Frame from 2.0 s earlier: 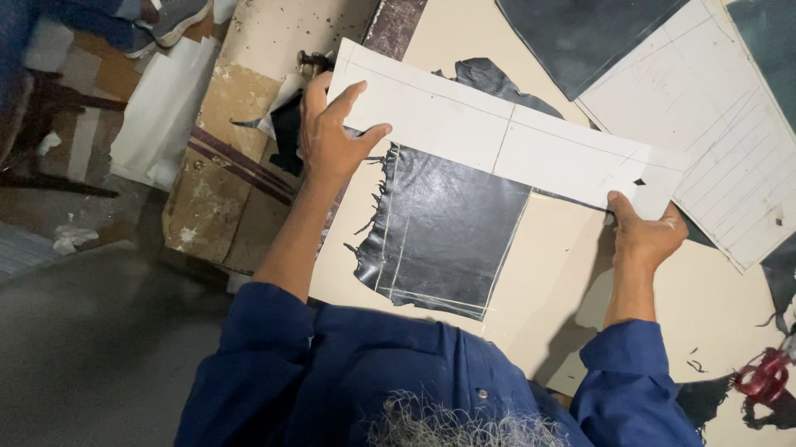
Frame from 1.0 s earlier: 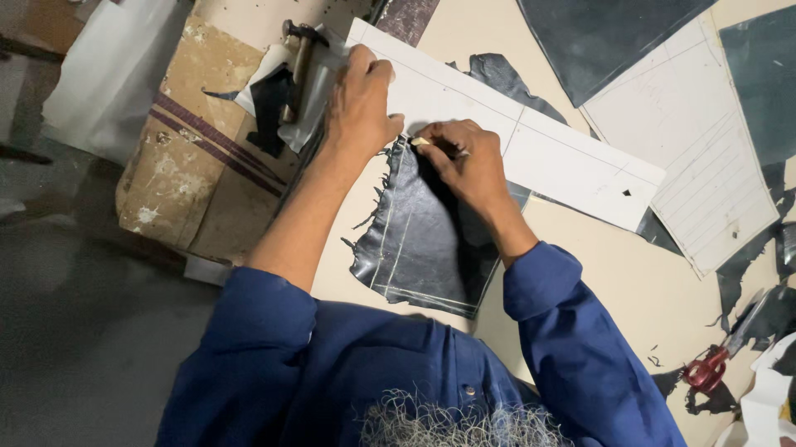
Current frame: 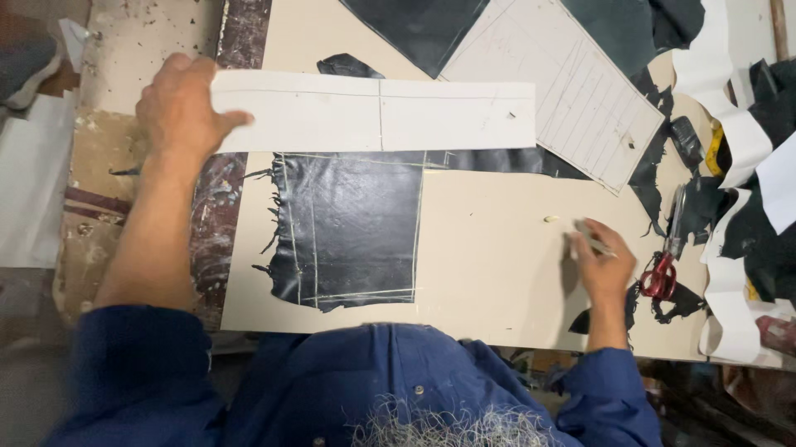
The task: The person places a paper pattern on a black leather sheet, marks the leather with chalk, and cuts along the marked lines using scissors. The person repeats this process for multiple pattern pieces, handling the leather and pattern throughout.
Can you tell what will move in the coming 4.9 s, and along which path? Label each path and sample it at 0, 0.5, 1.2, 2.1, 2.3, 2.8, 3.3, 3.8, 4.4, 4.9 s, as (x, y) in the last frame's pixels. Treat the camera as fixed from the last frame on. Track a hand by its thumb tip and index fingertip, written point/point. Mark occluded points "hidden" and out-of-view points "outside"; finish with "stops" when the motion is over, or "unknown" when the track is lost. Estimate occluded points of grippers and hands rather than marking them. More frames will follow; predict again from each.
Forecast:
white card strip with green printed back: (379, 114) (454, 136) (547, 232) stops
red-handled scissors: (668, 255) (667, 253) (612, 298) (409, 298) (412, 297) (376, 296) (328, 302) (406, 312) (313, 282) (304, 260)
ragged black leather sheet: (354, 186) (354, 186) (354, 186) (339, 186) (337, 189) (335, 193) (320, 173) (356, 148) (355, 147) (345, 138)
left hand: (249, 118)/(215, 74) (403, 257)/(396, 244) (372, 317)/(368, 311) (356, 307)/(356, 306) (358, 305)/(356, 303) (358, 309)/(355, 306) (357, 311)/(357, 318) (285, 316)/(276, 310) (286, 249)/(289, 241) (277, 241)/(279, 233)
right hand: (582, 236)/(592, 223) (661, 281)/(668, 279) (604, 328)/(607, 331) (447, 314)/(454, 305) (448, 313)/(464, 304) (411, 313)/(429, 302) (358, 316)/(383, 298) (420, 318)/(439, 338) (316, 323)/(316, 335) (304, 290)/(309, 316)

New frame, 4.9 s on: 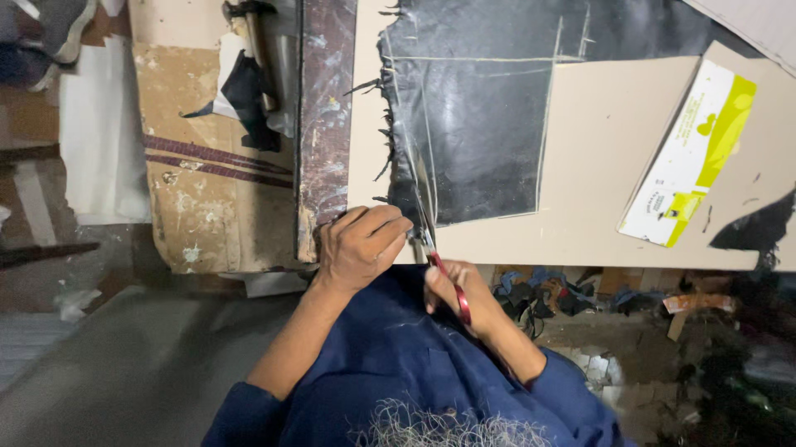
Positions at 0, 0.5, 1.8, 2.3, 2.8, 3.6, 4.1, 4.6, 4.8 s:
red-handled scissors: (430, 246) (425, 191) (565, 178) (529, 153) (540, 147) (650, 79) (657, 81) (653, 74) (654, 74)
ragged black leather sheet: (479, 87) (481, 71) (468, 67) (463, 70) (463, 67) (519, 75) (526, 82) (524, 75) (524, 74)
frayed black leather edge strip: hidden (397, 158) (387, 201) stops
left hand: (402, 231)/(407, 223) (401, 231)/(404, 224) (479, 234)/(479, 204) (484, 207)/(488, 197) (492, 207)/(493, 196) (525, 214)/(527, 206) (528, 217)/(533, 209) (533, 212)/(534, 209) (530, 209)/(532, 207)
right hand: (429, 274)/(433, 296) (430, 213)/(430, 243) (557, 200)/(549, 230) (521, 167)/(519, 204) (538, 165)/(537, 199) (693, 98)/(720, 95) (688, 93)/(706, 100) (686, 97)/(701, 98) (686, 93)/(702, 94)

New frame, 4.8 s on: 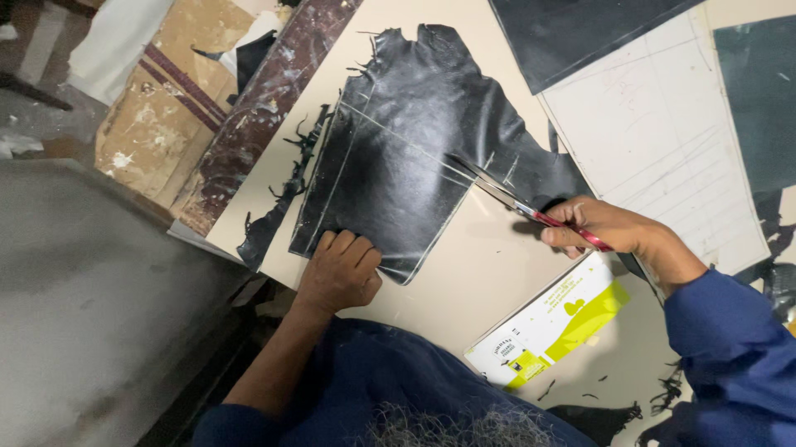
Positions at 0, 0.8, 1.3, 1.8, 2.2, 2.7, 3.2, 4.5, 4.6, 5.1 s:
red-handled scissors: (525, 210) (515, 224) (521, 191) (525, 200) (519, 202) (494, 183) (489, 170) (523, 170) (547, 206) (511, 264)
ragged black leather sheet: (408, 149) (410, 134) (410, 134) (408, 136) (409, 139) (404, 140) (407, 137) (456, 115) stops
square black leather piece: hidden hidden hidden hidden hidden hidden hidden (389, 173) (394, 177) (371, 181)
left hand: (369, 265)/(369, 263) (369, 255)/(370, 252) (369, 255)/(368, 256) (369, 257)/(366, 258) (368, 259)/(364, 261) (366, 259)/(363, 262) (371, 262)/(365, 263) (367, 262)/(365, 257) (378, 275)/(380, 259) (336, 162)/(324, 97)
right hand: (541, 237)/(557, 246) (537, 251)/(564, 253) (528, 228)/(552, 229) (523, 237)/(558, 233) (517, 237)/(554, 237) (494, 222)/(527, 223) (476, 213)/(505, 209) (481, 218)/(500, 230) (500, 248)/(511, 264) (469, 286)/(484, 314)

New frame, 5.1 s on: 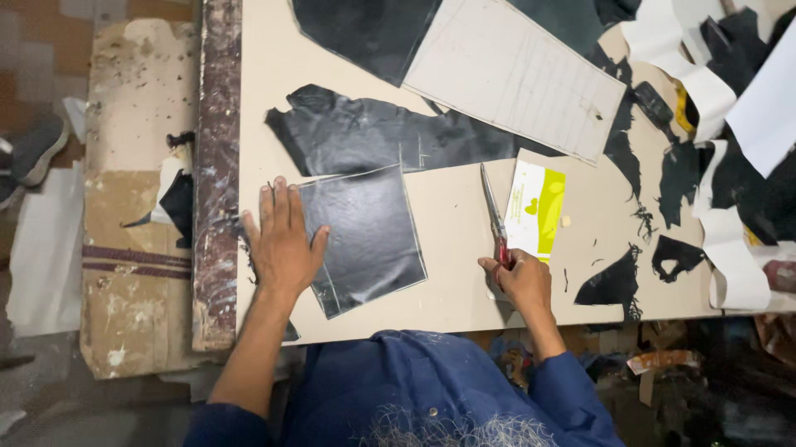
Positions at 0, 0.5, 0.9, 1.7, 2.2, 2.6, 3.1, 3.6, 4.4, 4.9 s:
red-handled scissors: (500, 236) (548, 313) stops
square black leather piece: (358, 238) (392, 322) stops
rounded black leather piece: (367, 27) (367, 27) (377, 30) (370, 242) (360, 253) (365, 253) (367, 242) (370, 243) (392, 248) (387, 260)
large paper sleeve pattern: (504, 72) (504, 72) (520, 73) (512, 233) (506, 252) (506, 252) (506, 252) (506, 252) (528, 250) (551, 249)
left hand: (331, 230)/(297, 188) (318, 110)/(298, 89) (325, 33)/(270, 9) (316, 285)/(285, 261) (290, 274)/(273, 260) (291, 269)/(277, 256) (301, 247)/(288, 234) (301, 247)/(288, 234) (344, 236)/(327, 209) (326, 238)/(321, 230)
right hand: (482, 263)/(507, 277) (562, 244)/(569, 234) (595, 153)/(607, 156) (583, 238)/(597, 228) (414, 251)/(422, 248) (425, 249)/(437, 243) (431, 244)/(445, 240) (432, 246)/(445, 240) (630, 282)/(627, 282) (568, 285)/(576, 267)

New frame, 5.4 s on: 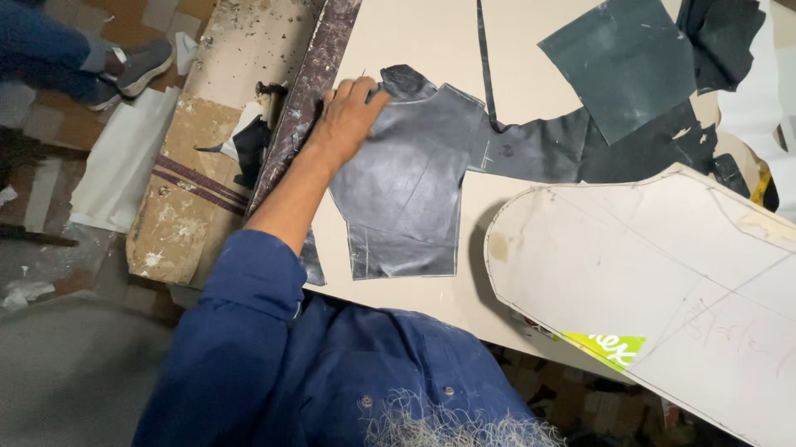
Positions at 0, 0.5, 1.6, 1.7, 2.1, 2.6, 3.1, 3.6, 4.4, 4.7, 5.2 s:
red-handled scissors: (536, 314) (536, 314) (536, 314) (536, 314) (536, 314) (536, 314) (536, 314) (536, 314) (536, 314) (515, 277) (530, 302)
rounded black leather piece: (404, 171) (363, 161) hidden hidden hidden hidden hidden hidden (403, 161) (361, 167) (388, 180)
large paper sleeve pattern: (672, 286) (587, 232) (524, 198) (522, 197) (524, 186) (508, 184) (529, 178) (541, 167) (674, 192) (650, 180) (650, 180)
left hand: (376, 135)/(386, 107) (401, 267)/(404, 248) (343, 213)/(343, 160) (344, 212)/(343, 160) (348, 213)/(345, 162) (347, 220)/(342, 170) (351, 215)/(347, 164) (349, 216)/(347, 167) (414, 220)/(410, 190) (421, 219)/(420, 198) (384, 253)/(395, 240)
right hand: (749, 380)/(777, 386) (641, 319)/(642, 320) (565, 283)/(581, 280) (565, 280)/(582, 277) (568, 273)/(580, 270) (565, 274)/(583, 269) (566, 267)/(588, 262) (563, 268)/(589, 264) (652, 283)/(653, 281) (518, 292)/(527, 292) (509, 325)/(508, 324)

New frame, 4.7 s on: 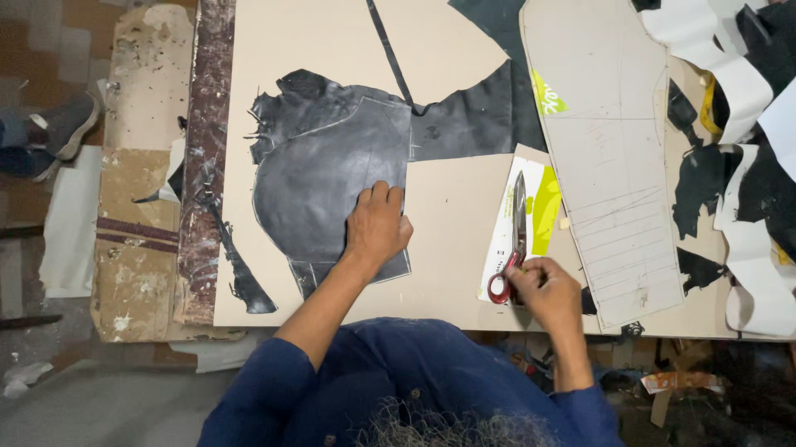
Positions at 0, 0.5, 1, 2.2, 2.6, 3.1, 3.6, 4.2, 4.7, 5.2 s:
red-handled scissors: (516, 252) (535, 277) (482, 291) (537, 264) (526, 248) stops
rounded black leather piece: (330, 184) (359, 192) (354, 182) (379, 187) (385, 197) (392, 197) (330, 196) (140, 210) (84, 251) (165, 332)
large paper sleeve pattern: (603, 149) (603, 149) (603, 149) (603, 149) (675, 161) (676, 160) (667, 150) (631, 153) (571, 169) (368, 198)
left hand: (404, 221)/(397, 200) (372, 265)/(380, 250) (376, 256)/(381, 244) (349, 184)/(342, 150) (349, 156)/(343, 122) (342, 177)/(331, 170) (275, 211)/(262, 211) (44, 201)/(29, 185) outside (120, 243)/(151, 223)
right hand: (520, 270)/(530, 267) (516, 307)/(515, 305) (479, 311)/(482, 333) (510, 293)/(528, 294) (667, 327)/(685, 349) (640, 297)/(697, 344) (657, 291)/(730, 308) (682, 313)/(694, 288) (591, 300)/(617, 279) (505, 290)/(515, 259)

